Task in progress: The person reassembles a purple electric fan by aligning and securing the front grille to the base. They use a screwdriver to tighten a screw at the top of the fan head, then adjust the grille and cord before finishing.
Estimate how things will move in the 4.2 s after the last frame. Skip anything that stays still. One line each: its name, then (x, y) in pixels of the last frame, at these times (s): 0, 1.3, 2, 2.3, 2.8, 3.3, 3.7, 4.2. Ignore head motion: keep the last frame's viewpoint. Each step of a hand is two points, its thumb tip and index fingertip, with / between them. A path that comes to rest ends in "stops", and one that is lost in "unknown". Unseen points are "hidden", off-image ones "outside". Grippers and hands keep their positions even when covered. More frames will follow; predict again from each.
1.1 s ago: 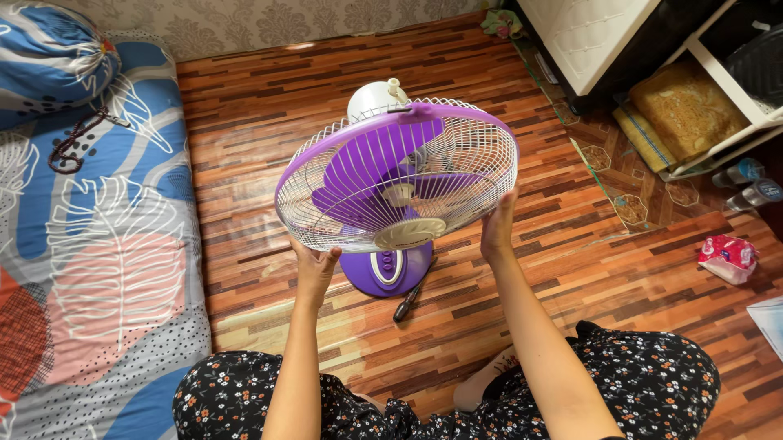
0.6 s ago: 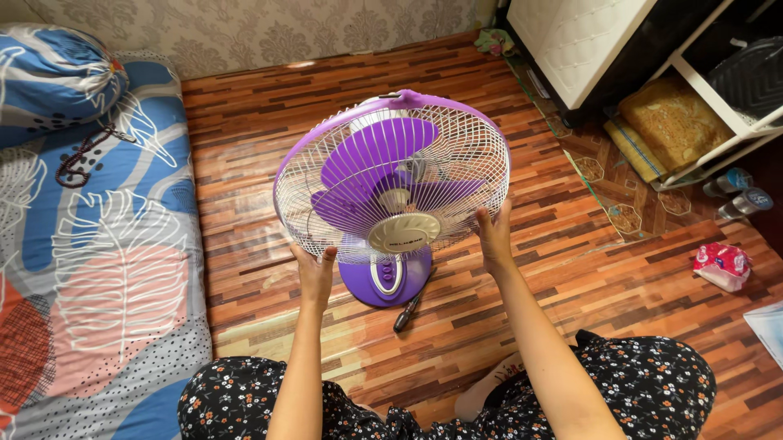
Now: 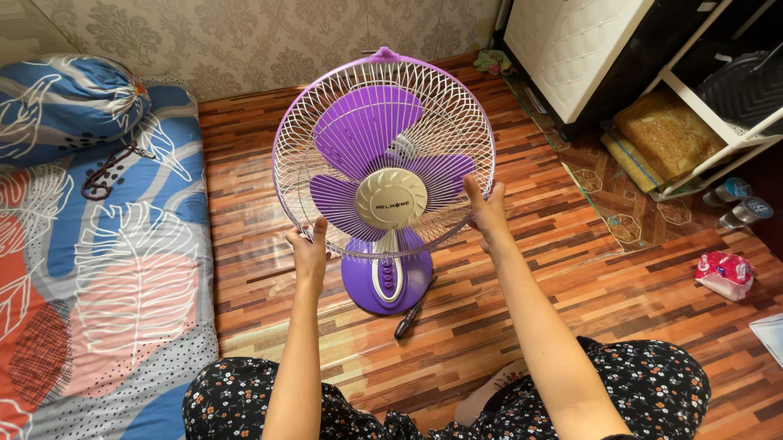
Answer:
purple electric fan with white grille: (388, 183) (377, 174) (362, 179) (365, 186) (363, 188) (368, 189) (368, 181) (354, 175)
left hand: (323, 218)/(306, 228) (348, 241)/(342, 238) (304, 237)/(294, 235) (299, 234)/(289, 226) (282, 219)/(269, 212) (278, 187)/(260, 169) (285, 151)/(260, 136) (295, 105)/(256, 86)
right hand: (466, 178)/(480, 182) (412, 232)/(424, 217) (438, 201)/(445, 197) (447, 198)/(451, 191) (450, 180)/(459, 170) (455, 155)/(463, 136) (450, 129)/(458, 112) (390, 90)/(406, 61)

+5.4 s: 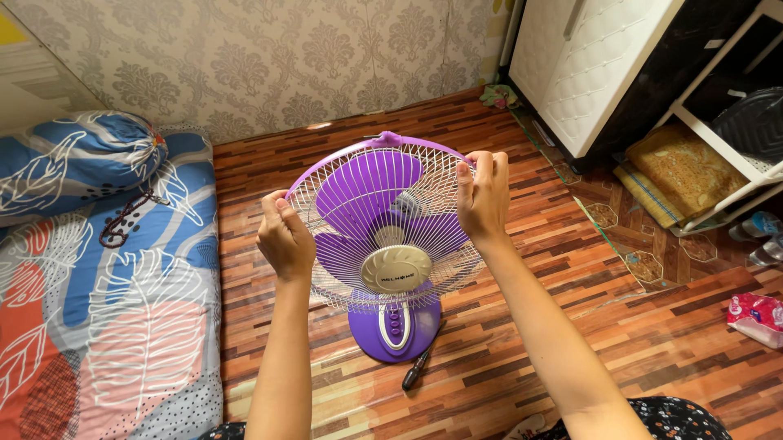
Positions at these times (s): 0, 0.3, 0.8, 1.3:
left hand: (279, 199)/(287, 196) (272, 229)/(282, 219) (276, 267)/(289, 255) (411, 419)/(414, 425)
right hand: (462, 163)/(466, 162) (479, 171)/(473, 164) (507, 197)/(496, 194) (467, 359)/(462, 339)

